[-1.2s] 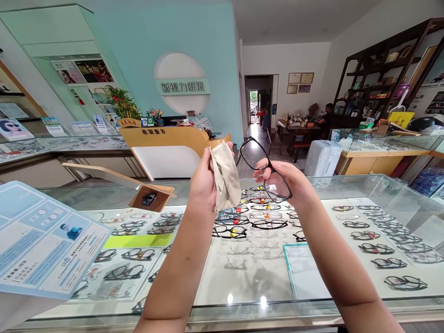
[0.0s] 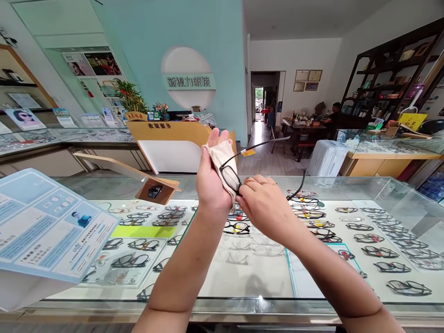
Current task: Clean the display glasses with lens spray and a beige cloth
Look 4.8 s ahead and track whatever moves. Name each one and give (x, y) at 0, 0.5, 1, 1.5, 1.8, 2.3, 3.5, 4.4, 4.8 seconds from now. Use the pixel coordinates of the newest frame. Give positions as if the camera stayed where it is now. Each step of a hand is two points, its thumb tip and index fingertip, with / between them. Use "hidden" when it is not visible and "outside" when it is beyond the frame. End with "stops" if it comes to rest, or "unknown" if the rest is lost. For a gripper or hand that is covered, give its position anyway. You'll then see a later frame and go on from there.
black glasses with yellow tag: (243, 185) (280, 171) (282, 177) (280, 179) (271, 160) (259, 146) (262, 144) (259, 144) (257, 145)
beige cleaning cloth: (225, 166) (224, 156) (238, 173) (238, 175) (221, 169) (211, 163) (216, 161) stops
left hand: (203, 145)/(217, 129) (237, 148)/(242, 150) (271, 189)/(258, 148) (272, 190)/(256, 152) (257, 171)/(229, 138) (243, 152)/(218, 131) (249, 154)/(226, 134) stops
right hand: (236, 195)/(241, 200) (283, 167)/(275, 184) (285, 171)/(280, 190) (285, 169)/(276, 193) (316, 156)/(300, 147) (288, 164)/(303, 139) (293, 157)/(300, 134) (289, 159)/(291, 140) (286, 160)/(287, 144)

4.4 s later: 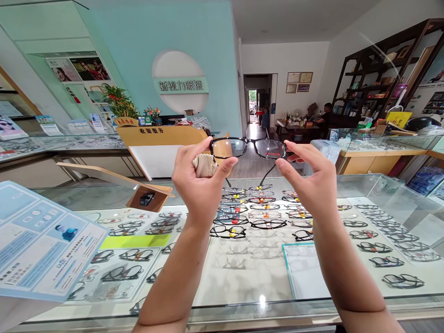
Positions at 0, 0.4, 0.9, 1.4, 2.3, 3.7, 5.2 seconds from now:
black glasses with yellow tag: (248, 148) (246, 149) (245, 150) (247, 149) (257, 147) (258, 152) (254, 152)
beige cleaning cloth: (205, 166) (206, 167) (207, 167) (209, 165) (216, 163) (219, 170) (219, 174)
left hand: (237, 156)/(213, 138) (239, 156)/(213, 137) (241, 157)/(213, 137) (240, 156)/(215, 136) (243, 156)/(226, 142) (251, 161)/(227, 149) (251, 161)/(214, 140)
right hand: (278, 161)/(280, 142) (276, 163)/(277, 147) (273, 163)/(273, 150) (275, 162)/(277, 147) (281, 160)/(288, 140) (283, 159)/(285, 145) (290, 155)/(288, 143)

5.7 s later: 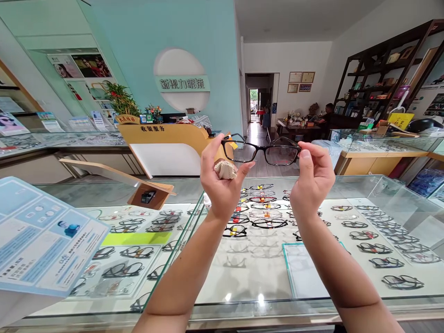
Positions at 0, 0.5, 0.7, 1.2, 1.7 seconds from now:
left hand: (260, 163)/(225, 133) (255, 165)/(224, 137) (255, 165)/(224, 138) (260, 169)/(227, 140) (262, 168)/(227, 145)

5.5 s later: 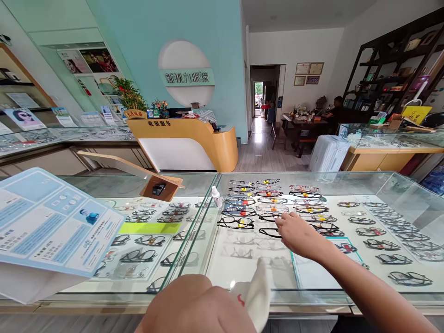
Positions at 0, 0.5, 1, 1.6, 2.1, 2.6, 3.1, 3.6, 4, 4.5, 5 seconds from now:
black glasses with white lens sticker: (271, 217) (271, 217) (274, 218) (279, 165) (270, 165) (267, 160) (269, 163) (272, 166) (284, 162) (282, 163) (295, 153)
beige cleaning cloth: hidden hidden (210, 218) (225, 206) (232, 199) (238, 197) (249, 164) (236, 157) (232, 156) (252, 165) (264, 174)
right hand: (284, 234)/(285, 239) (276, 217)/(278, 216) (278, 216)/(277, 218) (281, 169)/(276, 167) (282, 169)/(266, 165) (277, 170)/(264, 166) (271, 165)/(272, 164) (276, 170)/(280, 173) (288, 165)/(290, 165) (289, 170)/(288, 169) (299, 159)/(296, 156)

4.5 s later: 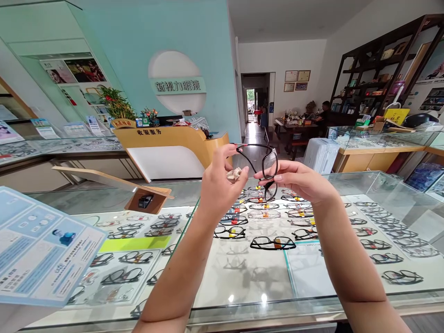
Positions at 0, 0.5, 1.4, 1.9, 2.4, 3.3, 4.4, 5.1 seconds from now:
black glasses with white lens sticker: (266, 171) (276, 162) (284, 151) (287, 149) (282, 172) (254, 216) (263, 204) (265, 202)
beige cleaning cloth: (234, 175) (248, 183) (203, 194) (193, 229) (194, 227) (198, 223) stops
small white spray bottle: (206, 207) (206, 207) (206, 207) (206, 207) (212, 208) (233, 213) hidden (188, 202)
left hand: (244, 169)/(237, 149) (259, 179)/(261, 168) (203, 155)/(204, 174) (217, 202)/(204, 203) unknown
right hand: (272, 179)/(272, 177) (281, 167)/(279, 164) (286, 151)/(289, 156) (289, 148)/(288, 155) (281, 173)/(285, 177) (249, 219)/(255, 222) (261, 203)/(267, 208) (264, 201)/(267, 206)

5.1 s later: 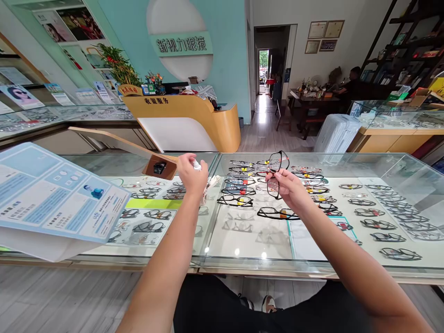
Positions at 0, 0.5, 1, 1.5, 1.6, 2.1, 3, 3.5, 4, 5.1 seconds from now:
black glasses with white lens sticker: (275, 174) (276, 174) (277, 172) (289, 129) (291, 124) (272, 139) (282, 129) (287, 122) stops
beige cleaning cloth: (209, 187) (209, 181) (215, 168) (265, 138) (264, 137) (249, 142) (266, 133) (284, 142) (281, 155) (281, 153)
left hand: (204, 164)/(196, 158) (214, 174)/(204, 177) (219, 152)/(217, 165) (259, 125)/(251, 147) (260, 120)/(253, 145) (252, 119)/(250, 141) (260, 123)/(255, 132) (267, 130)/(267, 142) (280, 141)/(276, 152) (285, 151)/(284, 155)
right hand: (274, 173)/(277, 178) (275, 173)/(278, 178) (276, 172)/(279, 177) (285, 124)/(285, 135) (288, 118)/(287, 130) (277, 131)/(272, 140) (281, 125)/(282, 133) (284, 123)/(285, 134) (284, 126)/(284, 136) (289, 123)/(287, 135)

